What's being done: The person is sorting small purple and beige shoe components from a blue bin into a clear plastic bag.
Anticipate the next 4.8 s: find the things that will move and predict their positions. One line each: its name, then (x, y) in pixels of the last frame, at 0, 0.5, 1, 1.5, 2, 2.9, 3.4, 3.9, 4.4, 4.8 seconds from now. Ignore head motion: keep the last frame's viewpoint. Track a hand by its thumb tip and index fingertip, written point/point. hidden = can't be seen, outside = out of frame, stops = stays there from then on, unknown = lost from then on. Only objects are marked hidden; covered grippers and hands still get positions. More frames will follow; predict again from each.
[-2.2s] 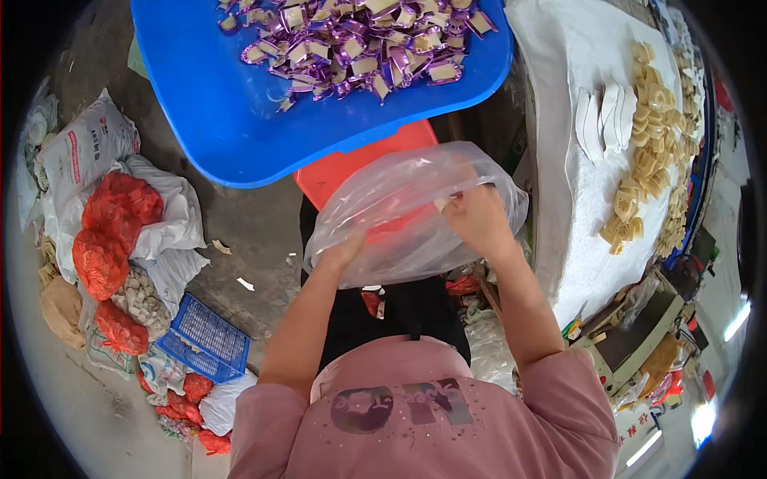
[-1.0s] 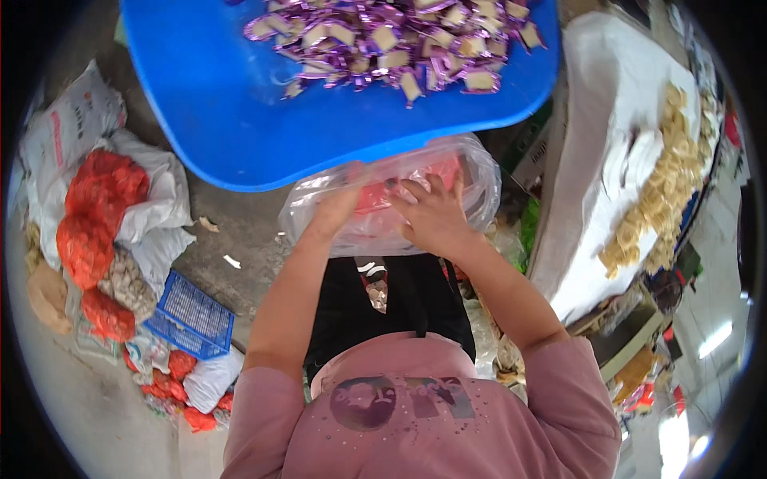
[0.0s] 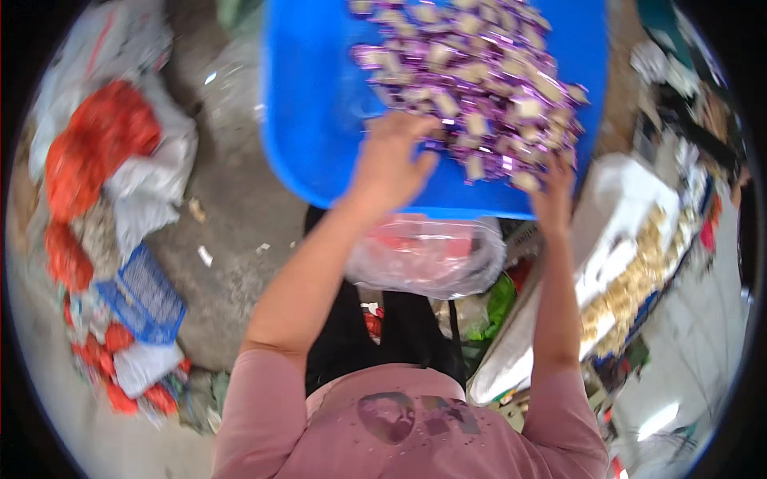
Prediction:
bunch of purple and beige shoe components: hidden hidden (402, 94) (404, 140) (413, 257) hidden hidden hidden hidden hidden
bunch of purple and beige shoe components: hidden (504, 182) (507, 178) (534, 180) (442, 277) hidden hidden hidden hidden hidden
bunch of purple and beige shoe components: hidden hidden hidden hidden hidden (391, 137) (428, 194) (424, 256) hidden hidden
bunch of purple and beige shoe components: hidden hidden hidden hidden hidden (530, 201) (505, 218) (452, 264) hidden hidden
bunch of purple and beige shoe components: hidden hidden hidden hidden hidden hidden hidden hidden (381, 121) (414, 251)
bunch of purple and beige shoe components: hidden hidden hidden hidden hidden hidden hidden hidden (512, 172) (487, 261)
left hand: (428, 156)/(438, 122) (420, 135)/(426, 134) (411, 125)/(412, 109) (404, 145)/(407, 145) (404, 285)/(425, 277) (394, 160)/(396, 144) (401, 197)/(409, 186) (414, 271)/(427, 259) (394, 146)/(390, 122) (404, 286)/(425, 267)
right hand: (526, 184)/(547, 153) (521, 184)/(525, 172) (508, 175)/(523, 151) (545, 193)/(559, 179) (458, 283)/(445, 266) (531, 193)/(534, 184) (494, 207)/(497, 188) (448, 268)/(448, 252) (496, 176)/(513, 162) (493, 255)/(476, 246)

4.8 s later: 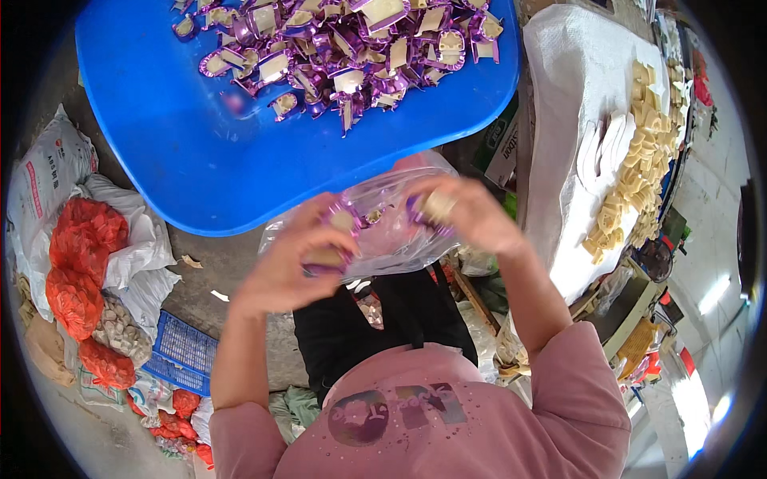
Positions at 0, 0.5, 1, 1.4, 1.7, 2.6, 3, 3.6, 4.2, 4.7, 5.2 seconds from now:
bunch of purple and beige shoe components: hidden (235, 100) (254, 147) (360, 226) hidden hidden hidden hidden hidden hidden hidden
bunch of purple and beige shoe components: hidden hidden (450, 117) (389, 218) hidden hidden hidden hidden hidden hidden hidden
bunch of purple and beige shoe components: hidden hidden hidden hidden (340, 84) (297, 130) (309, 142) (285, 144) (374, 224) hidden hidden
bunch of purple and beige shoe components: hidden hidden hidden hidden (408, 74) (424, 106) (363, 180) (374, 142) (400, 219) hidden hidden
bunch of purple and beige shoe components: hidden hidden hidden hidden hidden hidden hidden hidden hidden (309, 99) (301, 116)
bunch of purple and beige shoe components: hidden hidden hidden hidden hidden hidden hidden hidden hidden (446, 67) (461, 80)
left hand: (338, 279)/(353, 248) (245, 106)/(225, 73) (268, 144)/(259, 115) (358, 252)/(364, 195) (356, 112)/(345, 66) (282, 118)/(287, 96) (298, 123)/(295, 100) (284, 131)/(279, 120) (356, 257)/(378, 231) (332, 116)/(331, 85) (301, 124)/(303, 113)
right hand: (429, 202)/(409, 196) (381, 107)/(379, 64) (450, 117)/(435, 89) (414, 220)/(399, 174) (392, 99)/(395, 58) (429, 92)/(422, 75) (375, 168)/(345, 133) (365, 134)/(376, 81) (412, 220)/(403, 202) (438, 75)/(439, 40) (460, 83)/(466, 63)

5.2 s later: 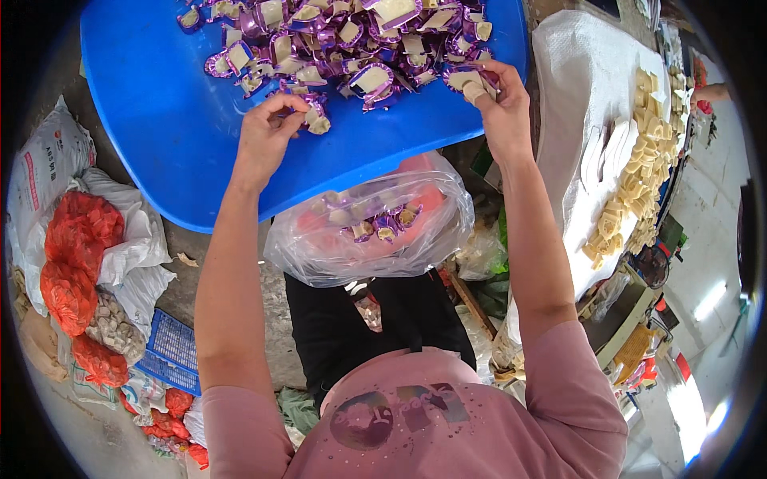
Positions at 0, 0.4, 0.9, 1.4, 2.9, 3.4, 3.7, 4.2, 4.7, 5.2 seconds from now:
bunch of purple and beige shoe components: (306, 113) (298, 127) (293, 185) (368, 225) hidden hidden hidden hidden hidden hidden
bunch of purple and beige shoe components: (470, 81) (458, 115) (423, 220) (403, 212) hidden hidden hidden hidden hidden hidden
bunch of purple and beige shoe components: hidden hidden hidden hidden (349, 96) (351, 94) (351, 93) (345, 91) (318, 107) (364, 246)
bunch of purple and beige shoe components: hidden hidden hidden hidden (386, 87) (383, 89) (385, 88) (378, 90) (400, 84) (417, 221)
left hand: (305, 121)/(308, 110) (288, 126)/(301, 118) (280, 184)/(280, 175) (344, 236)/(354, 215) (351, 97)/(348, 84) (354, 98)/(349, 77) (353, 100)/(350, 80) (346, 88)/(349, 59) (319, 96)/(314, 77) (358, 254)/(376, 224)
right hand: (468, 84)/(475, 65) (460, 118)/(465, 94) (427, 224)/(415, 204) (422, 175)/(423, 145) (398, 79)/(391, 70) (395, 83)/(390, 76) (410, 80)/(388, 63) (387, 104)/(383, 67) (401, 108)/(407, 61) (428, 243)/(416, 182)

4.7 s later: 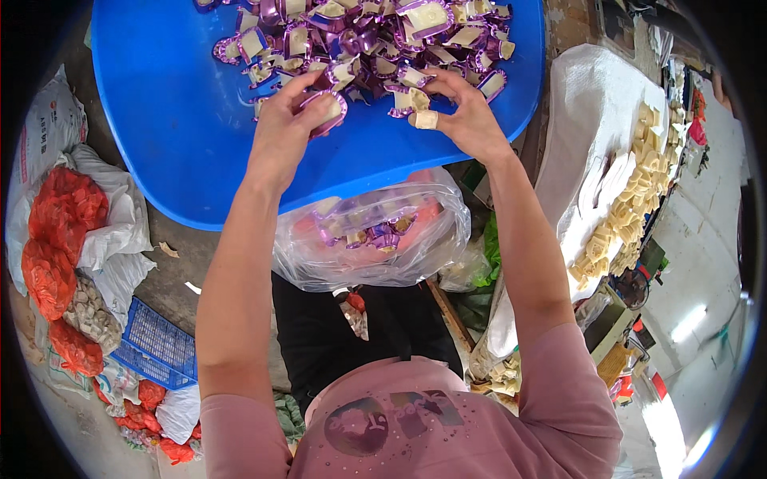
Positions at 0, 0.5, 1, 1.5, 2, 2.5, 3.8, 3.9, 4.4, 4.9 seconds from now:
clear plastic bag: (374, 232) (374, 232) (374, 232) (374, 232) (374, 232) (381, 228) (406, 233) stops
bunch of purple and beige shoe components: (325, 108) (363, 257) (358, 225) hidden hidden hidden hidden hidden hidden hidden
bunch of purple and beige shoe components: (410, 93) (417, 234) (396, 230) (394, 244) (378, 237) hidden hidden hidden hidden hidden
bunch of purple and beige shoe components: hidden hidden hidden hidden hidden hidden (289, 89) (287, 88) (270, 109) (363, 241)
bunch of purple and beige shoe components: hidden hidden hidden hidden hidden hidden (490, 79) (486, 80) (501, 82) (399, 235)
left hand: (328, 97)/(323, 76) (356, 264)/(376, 235) (358, 249)/(368, 223) (376, 257)/(381, 252) (372, 262)/(366, 235) (324, 287)/(320, 255) (293, 114)/(295, 92) (294, 113)/(299, 87) (281, 114)/(278, 109) (354, 268)/(371, 250)
right hand: (409, 118)/(419, 71) (425, 257)/(420, 195) (407, 254)/(398, 213) (417, 261)/(396, 229) (402, 247)/(382, 229) (427, 236)/(437, 225) (488, 85)/(498, 56) (491, 79)/(491, 66) (509, 84)/(511, 80) (401, 248)/(393, 219)

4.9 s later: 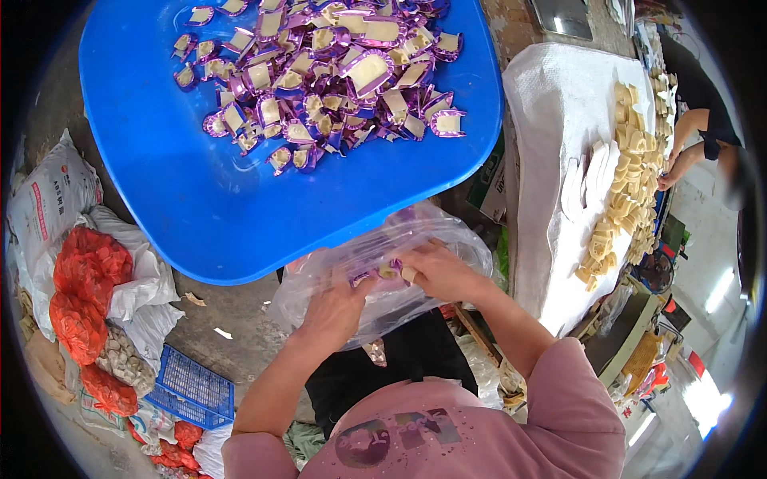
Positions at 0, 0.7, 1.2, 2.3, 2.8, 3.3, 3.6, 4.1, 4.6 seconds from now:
bunch of purple and beige shoe components: hidden (342, 135) (338, 154) (371, 289) (383, 320) (377, 306) (358, 270) hidden hidden
left hand: (358, 303)/(371, 285) (341, 148)/(338, 120) (332, 165)/(334, 135) (368, 308)/(385, 289) (370, 334)/(397, 319) (365, 320)/(387, 306) (348, 296)/(371, 271) (313, 173)/(305, 131) (301, 162)/(295, 149)
right hand: (396, 281)/(387, 255) (438, 121)/(422, 96) (426, 111)/(439, 88) (406, 272)/(392, 249) (396, 303)/(409, 294) (400, 281)/(389, 279) (404, 258)/(391, 244) (412, 135)/(402, 96) (422, 125)/(414, 104)

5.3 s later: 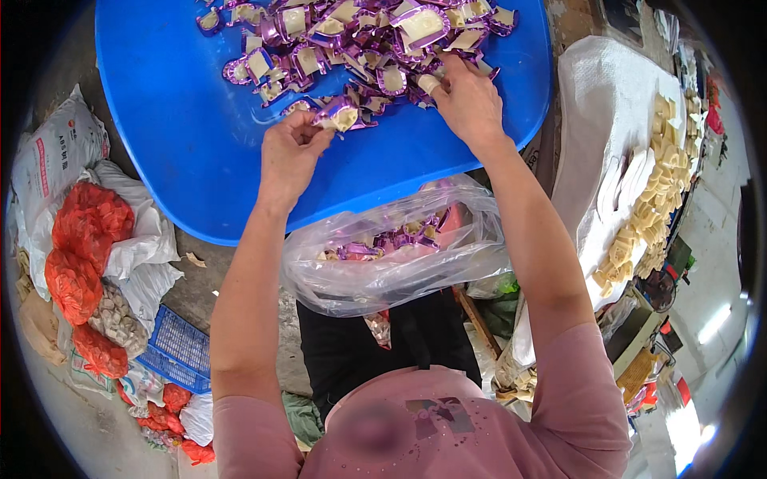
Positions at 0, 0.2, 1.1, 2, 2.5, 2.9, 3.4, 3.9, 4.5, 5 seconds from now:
bunch of purple and beige shoe components: (334, 116) (335, 122) (319, 118) (361, 193) (370, 253) hidden hidden hidden hidden hidden
bunch of purple and beige shoe components: (439, 77) (446, 78) (459, 90) (445, 222) (431, 244) hidden hidden hidden hidden hidden
bunch of purple and beige shoe components: hidden hidden hidden hidden hidden (315, 107) (321, 121) (330, 118) (375, 241) hidden
bunch of purple and beige shoe components: hidden hidden hidden hidden hidden hidden (456, 84) (460, 98) (431, 232) hidden
left hand: (331, 134)/(329, 126) (329, 133)/(323, 135) (320, 152)/(313, 148) (337, 211)/(330, 209) (362, 263)/(366, 239) (316, 136)/(320, 99) (328, 134)/(325, 123) (345, 132)/(330, 117) (394, 262)/(399, 239) (336, 118)/(328, 87)
right hand: (431, 83)/(441, 61) (429, 81)/(441, 64) (473, 86)/(461, 90) (459, 212)/(445, 206) (452, 267)/(444, 237) (468, 104)/(462, 70) (447, 101)/(461, 71) (449, 121)/(464, 92) (437, 255)/(436, 221) (382, 117)/(377, 93)

